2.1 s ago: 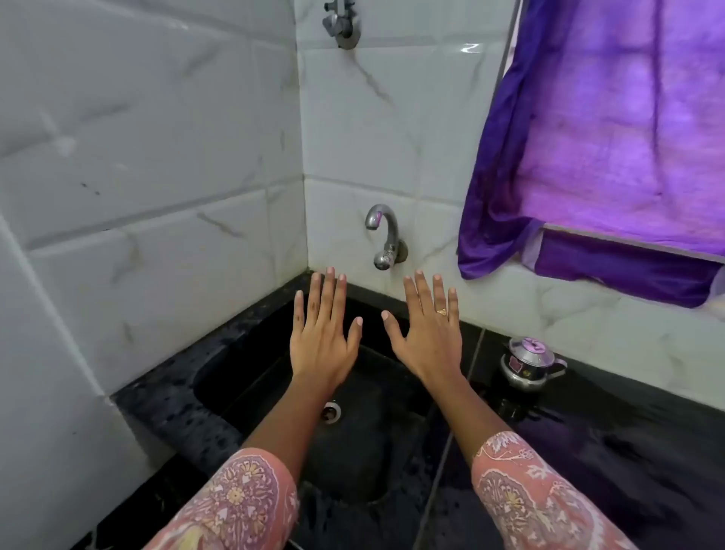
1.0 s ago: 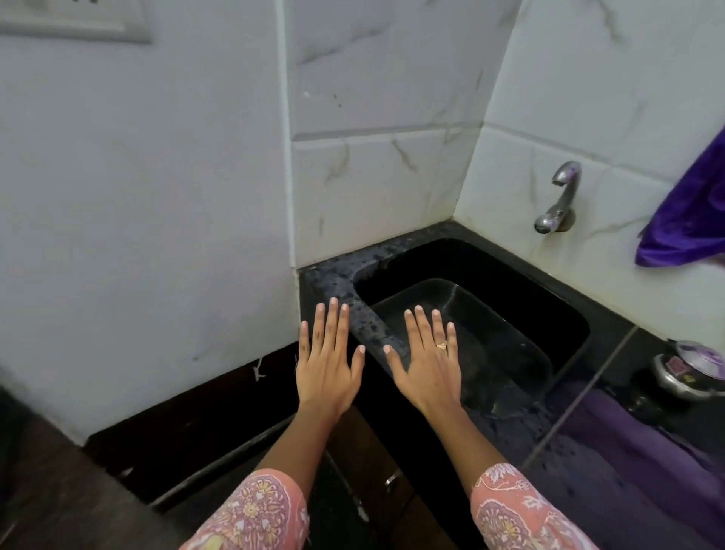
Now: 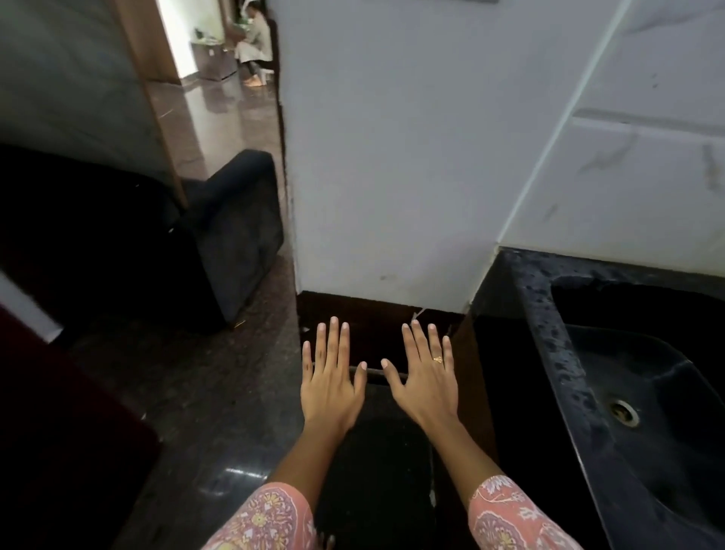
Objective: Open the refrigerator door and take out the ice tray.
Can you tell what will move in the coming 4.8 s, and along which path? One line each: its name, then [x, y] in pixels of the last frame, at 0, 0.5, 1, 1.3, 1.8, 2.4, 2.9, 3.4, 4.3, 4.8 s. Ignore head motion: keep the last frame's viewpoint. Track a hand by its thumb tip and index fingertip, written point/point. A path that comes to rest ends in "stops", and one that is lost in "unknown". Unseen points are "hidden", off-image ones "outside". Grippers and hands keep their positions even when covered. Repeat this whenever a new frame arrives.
maroon refrigerator door: [57, 442] [57, 442] [57, 442] [57, 442] [57, 442] outside outside outside outside outside
left hand: [359, 361]/[339, 326] [253, 404]/[218, 374] [83, 489]/[24, 469] outside outside unknown
right hand: [385, 358]/[409, 326] [280, 396]/[295, 344] [114, 466]/[141, 404] outside/[9, 465] outside outside outside outside outside [63, 453]/[92, 386]

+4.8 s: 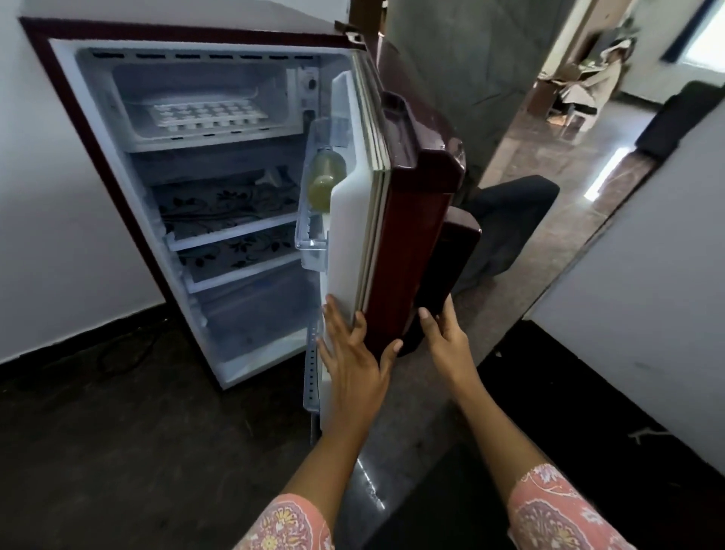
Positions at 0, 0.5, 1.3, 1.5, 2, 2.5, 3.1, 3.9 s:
maroon refrigerator door: [374, 238] [416, 244] [423, 245] [420, 246] [446, 263] stops
left hand: [397, 335]/[354, 302] [454, 341]/[418, 297] [453, 344]/[453, 297] [412, 356]/[405, 315] [302, 339]/[287, 312] [237, 276]/[221, 257] [209, 169]/[183, 146] [190, 122]/[147, 106]
right hand: [419, 306]/[441, 279] [479, 320]/[500, 298] [513, 309]/[540, 289] [456, 349]/[462, 312] [326, 337]/[329, 315] [256, 266]/[264, 251] [228, 160]/[236, 146] [247, 110]/[257, 106]

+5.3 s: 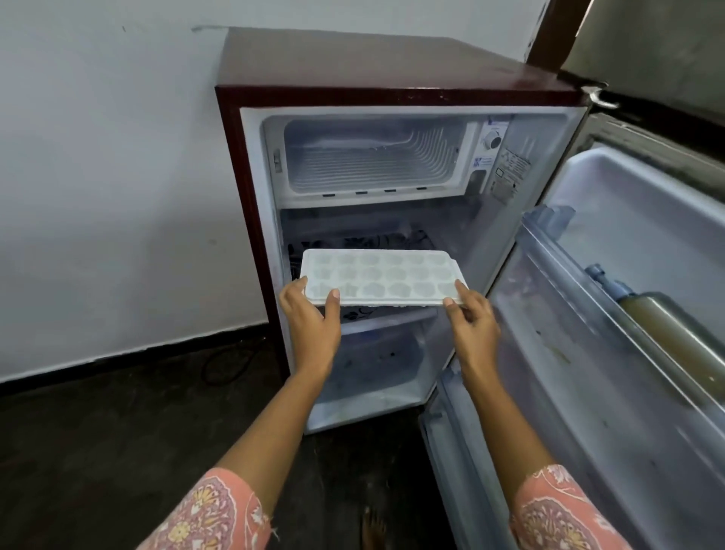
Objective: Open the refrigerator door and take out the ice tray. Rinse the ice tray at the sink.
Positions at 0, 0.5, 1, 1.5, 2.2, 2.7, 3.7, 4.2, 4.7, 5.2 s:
white ice cube tray: [382, 277] [412, 384] outside outside hidden hidden hidden hidden hidden hidden
left hand: [333, 289]/[305, 276] [349, 399]/[320, 369] outside/[401, 503] outside outside unknown
right hand: [448, 298]/[457, 279] [490, 430]/[503, 403] outside outside unknown

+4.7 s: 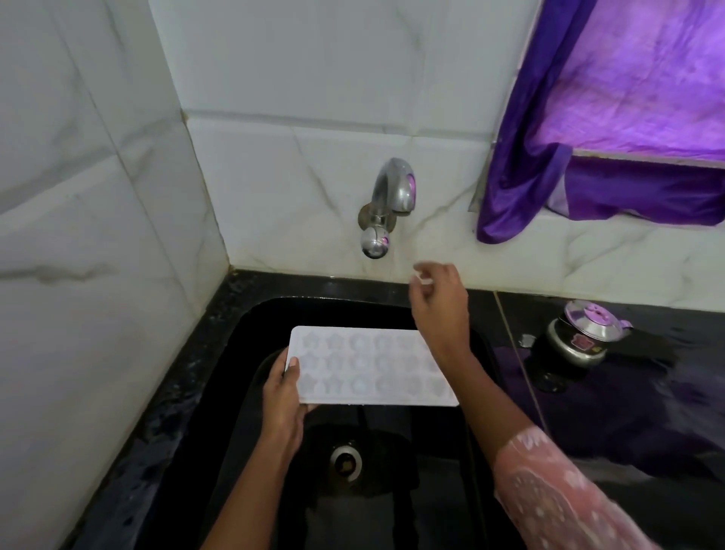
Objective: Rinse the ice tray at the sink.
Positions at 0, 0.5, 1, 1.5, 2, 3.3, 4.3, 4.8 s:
white ice cube tray: [372, 366] [370, 348] [373, 348] [378, 346] [399, 335] [377, 344] [382, 341] [357, 345]
left hand: [296, 358]/[299, 342] [300, 341]/[302, 327] [301, 345]/[301, 330] [312, 347]/[312, 333] [330, 343]/[337, 329] [310, 347]/[319, 340] [326, 350]/[340, 347] [305, 354]/[324, 354]
right hand: [411, 277]/[416, 263] [380, 259]/[366, 229] [376, 255]/[363, 222] [356, 342]/[379, 311] [338, 341]/[338, 315] [417, 362]/[395, 347] [317, 366]/[316, 332] [387, 313]/[402, 284]

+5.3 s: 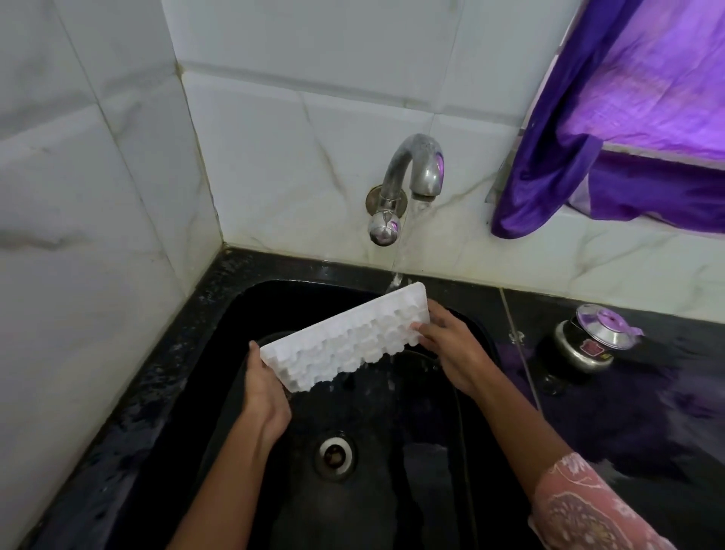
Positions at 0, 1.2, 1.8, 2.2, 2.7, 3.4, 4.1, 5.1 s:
white ice cube tray: [348, 338] [398, 360] [432, 346] [374, 339] [328, 337] [382, 317] [425, 319] [313, 319]
left hand: [256, 339]/[301, 338] [323, 380]/[326, 341] [362, 362]/[362, 324] [304, 362]/[306, 321] [260, 361]/[268, 321] [316, 328]/[315, 303] [363, 322]/[360, 299] [236, 328]/[242, 311]
right hand: [414, 327]/[406, 303] [473, 370]/[463, 347] [508, 358]/[501, 335] [447, 346]/[441, 322] [401, 339]/[396, 316] [454, 333]/[449, 314] [498, 341]/[496, 320] [394, 325]/[391, 307]

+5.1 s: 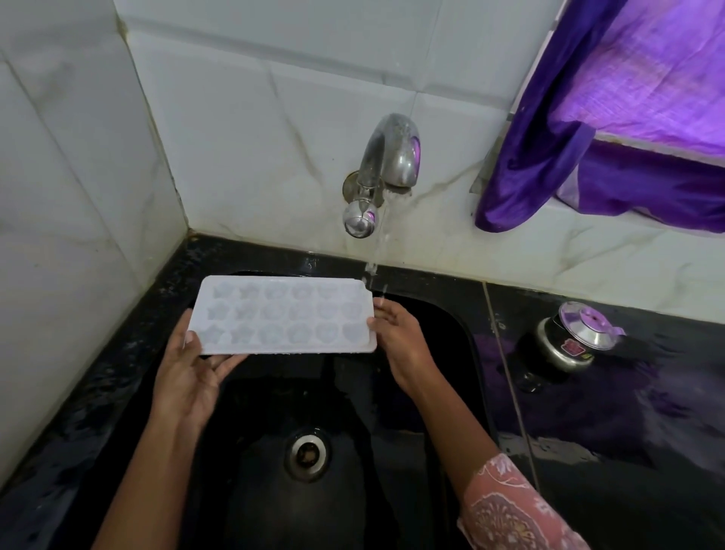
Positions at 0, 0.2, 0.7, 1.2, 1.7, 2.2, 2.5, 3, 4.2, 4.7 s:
white ice cube tray: [282, 315] [283, 328] [308, 351] [325, 331] [321, 332] [325, 334] [325, 335] [326, 342] stops
left hand: [195, 326]/[204, 305] [196, 340]/[201, 319] [225, 348]/[240, 336] [245, 331]/[252, 311] [241, 333]/[249, 313] [247, 333]/[255, 314] [247, 332]/[257, 314] [240, 318]/[260, 316] stops
right hand: [369, 323]/[368, 302] [370, 333]/[369, 310] [393, 360]/[392, 336] [362, 251]/[357, 198] [352, 222]/[352, 208] [384, 282]/[389, 254] [401, 326]/[411, 307] [409, 342]/[415, 320] [390, 324]/[397, 312] [395, 325]/[402, 320]

